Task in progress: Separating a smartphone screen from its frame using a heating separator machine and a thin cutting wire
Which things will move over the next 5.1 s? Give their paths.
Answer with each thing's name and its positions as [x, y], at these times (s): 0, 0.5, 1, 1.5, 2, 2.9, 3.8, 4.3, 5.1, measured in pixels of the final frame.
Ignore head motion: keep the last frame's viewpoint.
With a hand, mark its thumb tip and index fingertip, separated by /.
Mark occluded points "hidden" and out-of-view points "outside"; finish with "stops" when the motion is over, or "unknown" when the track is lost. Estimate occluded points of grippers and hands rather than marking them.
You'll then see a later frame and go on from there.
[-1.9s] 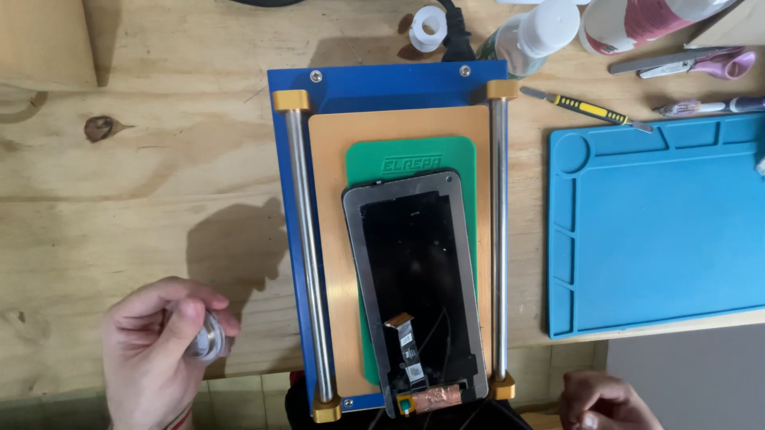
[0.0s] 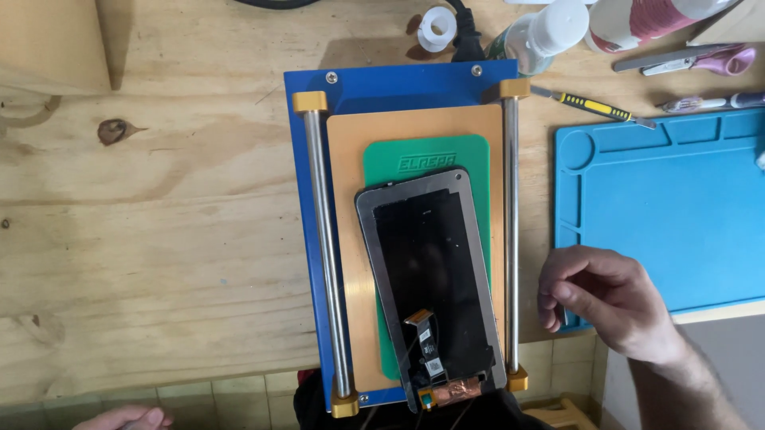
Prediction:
white plastic spool of cutting wire: hidden hidden hidden [80, 363] [129, 331] [266, 326] [283, 373] [289, 410] [275, 412]
small metal rod handle with cutting wire: [562, 312] [547, 312] [538, 331] [556, 375] [574, 395] [550, 394] [578, 392] [594, 350] [564, 303]
right hand: [558, 290]/[550, 298] [542, 283]/[533, 293] [544, 308]/[533, 315] [566, 352]/[554, 356] [582, 370]/[571, 375] [552, 372]/[548, 387] [581, 372]/[571, 387] [601, 322]/[587, 332] [567, 273]/[558, 285]

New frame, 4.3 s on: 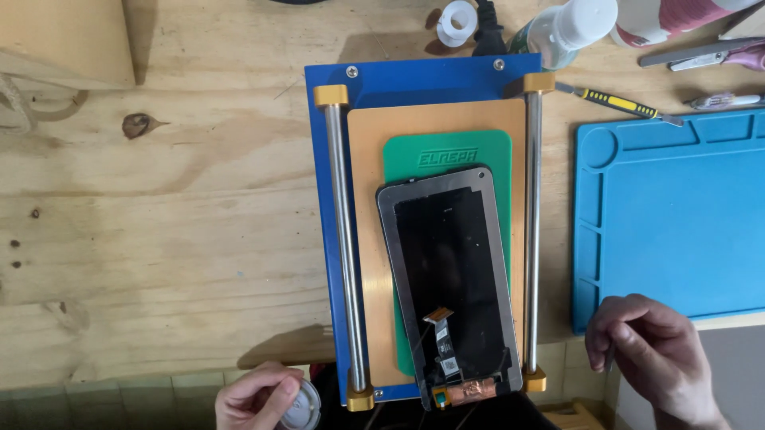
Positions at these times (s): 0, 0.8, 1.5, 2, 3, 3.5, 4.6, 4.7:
white plastic spool of cutting wire: [298, 405] [284, 407] [128, 404] [147, 335] [274, 317] [276, 328] [286, 412] [286, 410]
small metal rod handle with cutting wire: [610, 355] [580, 305] [553, 358] [544, 388] [557, 414] [572, 404] [602, 360] [596, 356]
left hand: [293, 383]/[294, 373] [281, 388]/[283, 383] [110, 378]/[120, 400] [113, 329]/[108, 325] [297, 293]/[299, 293] [279, 297]/[296, 301] [294, 378]/[310, 385] [296, 376]/[309, 386]
right hand: [618, 327]/[602, 336] [583, 275]/[573, 287] [558, 334]/[546, 342] [554, 369]/[540, 372] [559, 392]/[551, 404] [579, 386]/[569, 394] [609, 337]/[599, 347] [605, 330]/[593, 340]

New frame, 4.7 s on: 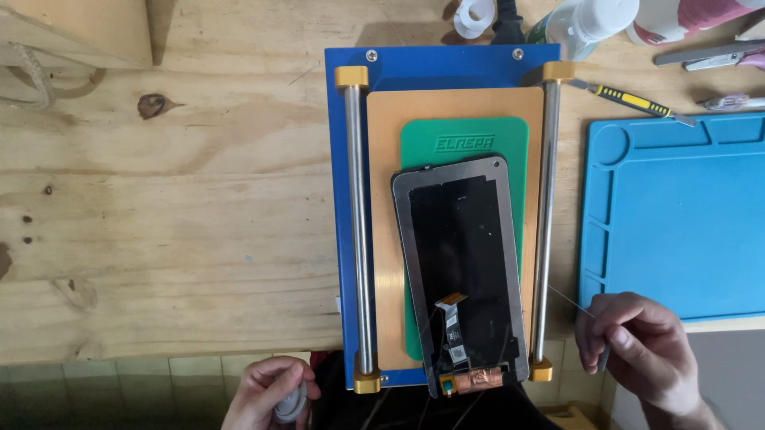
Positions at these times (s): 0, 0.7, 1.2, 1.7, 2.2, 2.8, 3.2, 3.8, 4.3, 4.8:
white plastic spool of cutting wire: [289, 400] [268, 393] [238, 394] [170, 401] [189, 350] [218, 350] [205, 382] [197, 417] [130, 408] [139, 305]
small metal rod handle with cutting wire: [604, 356] [577, 301] [564, 307] [590, 329] [602, 358] [633, 314] [612, 280] [580, 284] [578, 298] [597, 334]
left hand: [300, 368]/[312, 378] [278, 368]/[281, 380] [245, 373]/[255, 382] [174, 386]/[190, 395] [186, 330]/[208, 336] [236, 320]/[241, 333] [224, 352]/[230, 365] [208, 389]/[215, 400] [118, 381]/[138, 385] [104, 278]/[126, 276]
right hand: [613, 330]/[601, 340] [572, 278]/[564, 279] [564, 286]/[555, 292] [589, 304]/[583, 315] [605, 332]/[597, 341] [635, 285]/[628, 297] [612, 251]/[608, 261] [569, 259]/[565, 266] [573, 275]/[563, 281] [598, 310]/[589, 316]

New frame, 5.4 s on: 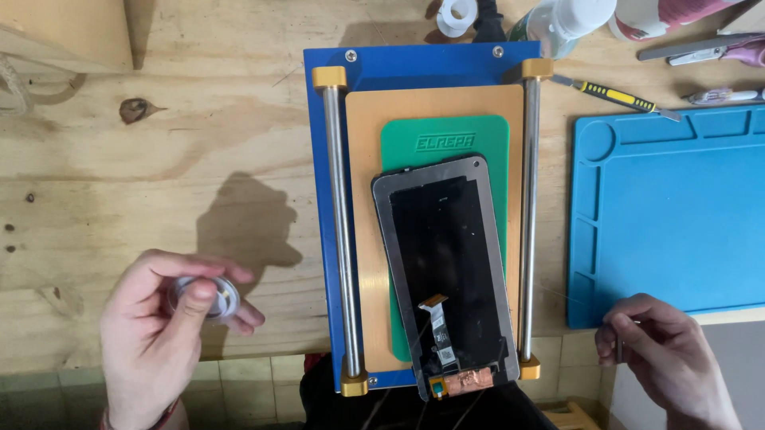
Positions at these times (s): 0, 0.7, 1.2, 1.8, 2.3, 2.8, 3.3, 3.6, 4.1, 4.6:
white plastic spool of cutting wire: [208, 297] [246, 341] [218, 387] [195, 395] [196, 357] [223, 316] [251, 362] [249, 386] [251, 398] [192, 409]
small metal rod handle with cutting wire: [618, 346] [618, 310] [577, 289] [585, 304] [592, 333] [602, 349] [602, 312] [588, 289] [587, 286] [584, 295]
left hand: [203, 282]/[211, 279] [262, 314]/[268, 322] [240, 360]/[245, 361] [227, 366]/[227, 381] [216, 332]/[223, 329] [239, 295]/[243, 295] [268, 337]/[277, 340] [266, 359]/[275, 360] [269, 374]/[278, 380] [205, 391]/[214, 390]
right hand: [621, 319]/[612, 329] [597, 269]/[604, 290] [548, 253]/[555, 268] [554, 269]/[568, 283] [564, 294]/[573, 310] [582, 310]/[587, 329] [581, 273]/[587, 292] [564, 250]/[572, 270] [550, 245]/[563, 261] [557, 261]/[565, 275]

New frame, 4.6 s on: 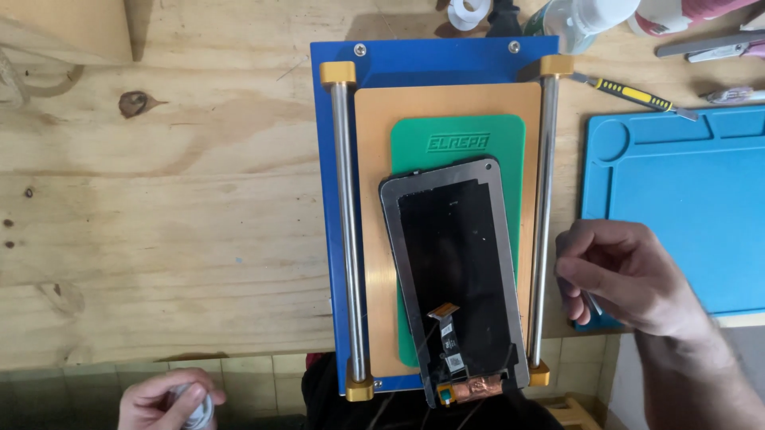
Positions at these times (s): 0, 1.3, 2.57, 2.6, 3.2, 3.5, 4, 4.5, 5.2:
white plastic spool of cutting wire: [192, 406] [245, 304] [282, 344] [282, 345] [249, 381] [236, 388] [213, 371] [228, 344] [260, 352]
small metal rod handle with cutting wire: [592, 301] [609, 366] [635, 328] [634, 327] [592, 307] [579, 303] [576, 320] [582, 352] [595, 354]
left hand: [205, 388]/[214, 387] [247, 291]/[241, 275] [286, 318]/[281, 316] [285, 320]/[281, 318] [249, 356]/[245, 357] [234, 364]/[233, 363] [212, 344]/[213, 343] [222, 321]/[218, 315] [257, 327]/[268, 322]
right hand: [565, 266]/[573, 280] [593, 329]/[596, 346] [637, 291]/[633, 305] [634, 291]/[631, 303] [579, 272]/[581, 277] [567, 273]/[569, 278] [568, 295]/[566, 305] [574, 322]/[575, 334] [592, 323]/[589, 335]

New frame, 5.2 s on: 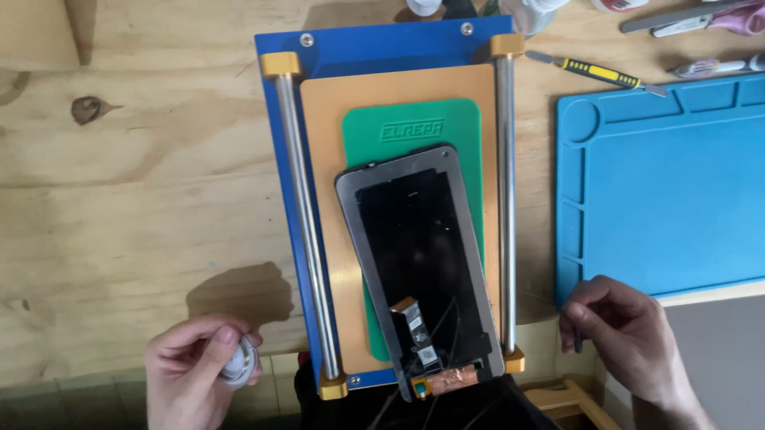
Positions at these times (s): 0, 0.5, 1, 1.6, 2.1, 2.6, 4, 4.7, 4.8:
white plastic spool of cutting wire: [237, 360] [239, 381] [223, 413] [169, 398] [190, 349] [225, 342] [258, 406] [148, 419] [127, 415]
small metal rod handle with cutting wire: [577, 338] [570, 288] [552, 272] [553, 293] [568, 316] [585, 326] [556, 282] [549, 290] [547, 293]
left hand: [232, 334]/[244, 329] [238, 354]/[250, 348] [230, 383]/[241, 382] [171, 374]/[185, 372] [190, 327]/[201, 322] [232, 320]/[243, 317] [276, 381]/[283, 385] [125, 408]/[145, 394] [99, 403]/[120, 389]
right hand: [573, 307]/[571, 319] [558, 256]/[562, 264] [538, 250]/[542, 255] [540, 272]/[541, 278] [551, 291]/[555, 301] [566, 295]/[570, 308] [529, 260]/[536, 266] [531, 272]/[533, 277] [531, 274]/[532, 280]

